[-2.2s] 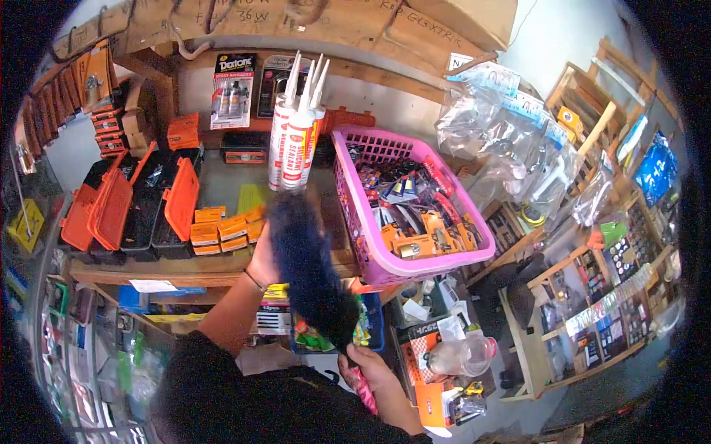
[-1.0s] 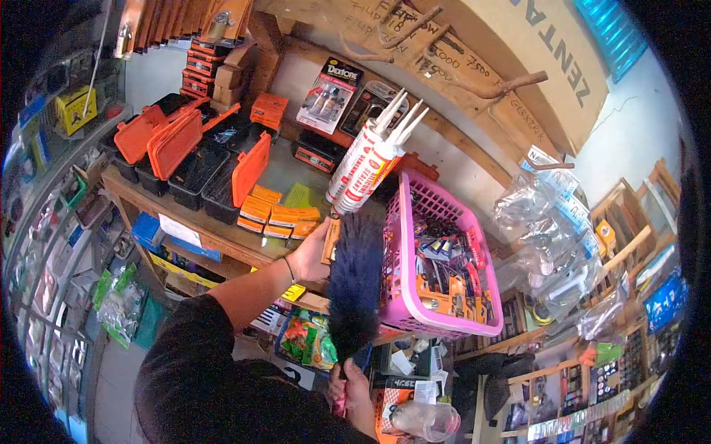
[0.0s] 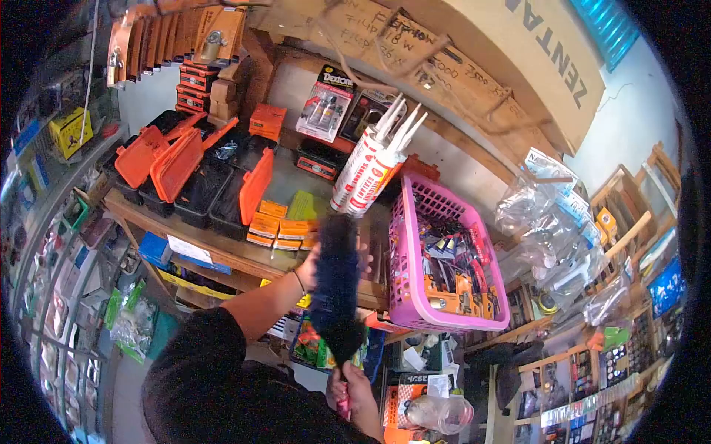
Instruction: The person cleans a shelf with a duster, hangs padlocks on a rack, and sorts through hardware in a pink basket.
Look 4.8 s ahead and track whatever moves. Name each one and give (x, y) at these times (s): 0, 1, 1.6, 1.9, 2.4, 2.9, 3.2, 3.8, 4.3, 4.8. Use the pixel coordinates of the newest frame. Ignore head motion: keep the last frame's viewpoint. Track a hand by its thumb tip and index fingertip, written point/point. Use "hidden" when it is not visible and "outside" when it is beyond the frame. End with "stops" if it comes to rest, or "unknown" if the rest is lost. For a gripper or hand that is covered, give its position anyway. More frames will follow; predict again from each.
dark feather duster with pink handle: (334, 311) (350, 320) (343, 317) (354, 313) (340, 313) (333, 311) (349, 316) (345, 320) (373, 325) (349, 324)
right hand: (351, 360)/(338, 373) (347, 367)/(333, 380) (343, 367)/(329, 378) (351, 364)/(335, 376) (348, 364)/(333, 377) (337, 368)/(323, 385) (342, 370)/(328, 384) (337, 370)/(324, 388) (359, 377)/(340, 394) (339, 374)/(325, 392)

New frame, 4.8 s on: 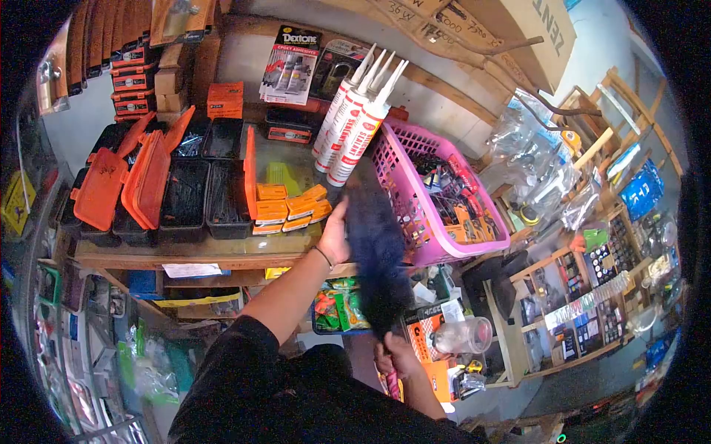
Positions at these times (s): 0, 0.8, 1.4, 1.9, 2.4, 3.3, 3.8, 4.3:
dark feather duster with pink handle: (381, 282) (361, 274) (383, 268) (385, 267) (381, 263) (376, 268) (371, 270) (368, 272)
right hand: (390, 332)/(384, 353) (384, 321)/(380, 345) (385, 318)/(378, 341) (381, 320)/(376, 341) (382, 315)/(380, 340) (388, 317)/(378, 336) (385, 319)/(375, 339) (382, 323)/(373, 342)

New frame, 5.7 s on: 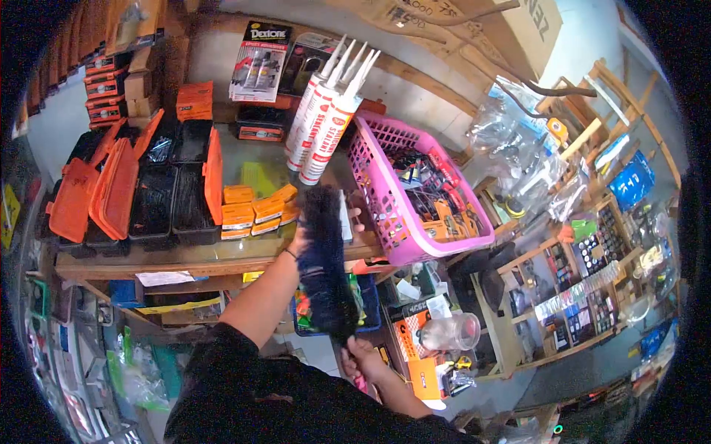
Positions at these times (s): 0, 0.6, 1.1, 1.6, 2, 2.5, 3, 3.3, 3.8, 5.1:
dark feather duster with pink handle: (328, 285) (360, 271) (363, 276) (361, 279) (356, 279) (369, 274) (368, 273) (348, 284) (331, 284) (354, 212)
padlock in orange card pack: (340, 216) (332, 217) (333, 219) (328, 218) (316, 213) (324, 219) (326, 221) hidden hidden (230, 349)
left hand: (311, 193)/(352, 201) (316, 194)/(345, 195) (314, 194)/(348, 199) (311, 195)/(347, 200) (303, 195)/(341, 196) (300, 197)/(339, 198) (301, 197)/(343, 198) (302, 193)/(347, 202) (309, 193)/(347, 200) (224, 344)/(241, 337)
right hand: (355, 333)/(351, 354) (361, 327)/(356, 347) (356, 332)/(355, 354) (361, 335)/(359, 355) (367, 331)/(362, 350) (370, 329)/(368, 348) (362, 333)/(361, 355) (354, 341)/(353, 362) (354, 331)/(352, 354) (356, 253)/(367, 232)

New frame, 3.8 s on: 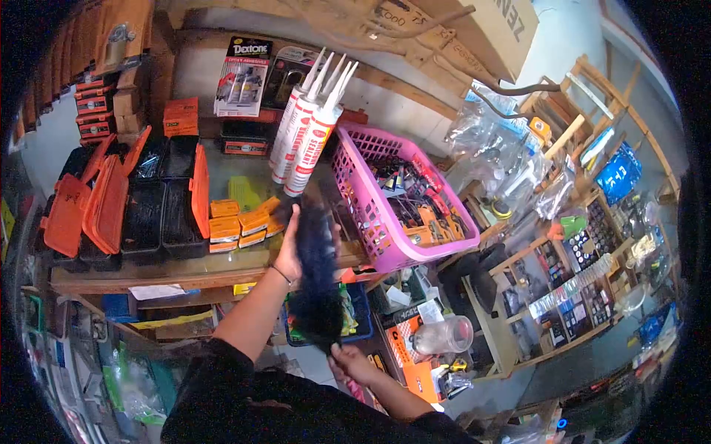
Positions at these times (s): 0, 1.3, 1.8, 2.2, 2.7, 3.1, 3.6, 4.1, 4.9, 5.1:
dark feather duster with pink handle: (319, 293) (338, 223) (337, 213) stops
padlock in orange card pack: hidden (223, 360) hidden hidden (99, 19) (122, 11) (135, 6) (132, 6) (134, 17) (136, 17)
left hand: (292, 205)/(330, 210) (217, 355)/(233, 348) unknown
right hand: (343, 338)/(343, 360) (342, 261)/(351, 240) (176, 220)/(181, 183) (53, 146)/(94, 94) (133, 64)/(165, 49) (150, 35)/(173, 19) (155, 35)/(156, 33) (159, 14)/(153, 13) (134, 59)/(146, 36) (128, 68)/(145, 35)

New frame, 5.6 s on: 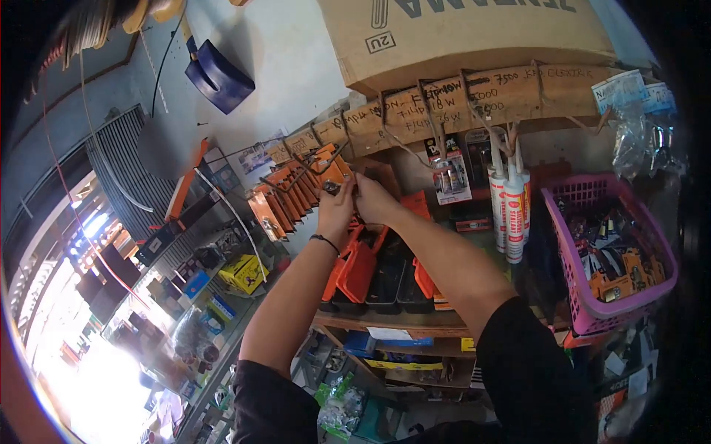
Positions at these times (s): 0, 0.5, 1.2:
left hand: (352, 174)/(334, 186) (355, 182)/(323, 191) (556, 255)/(556, 241)
right hand: (346, 192)/(345, 179) (353, 183)/(347, 182) (568, 254)/(572, 248)

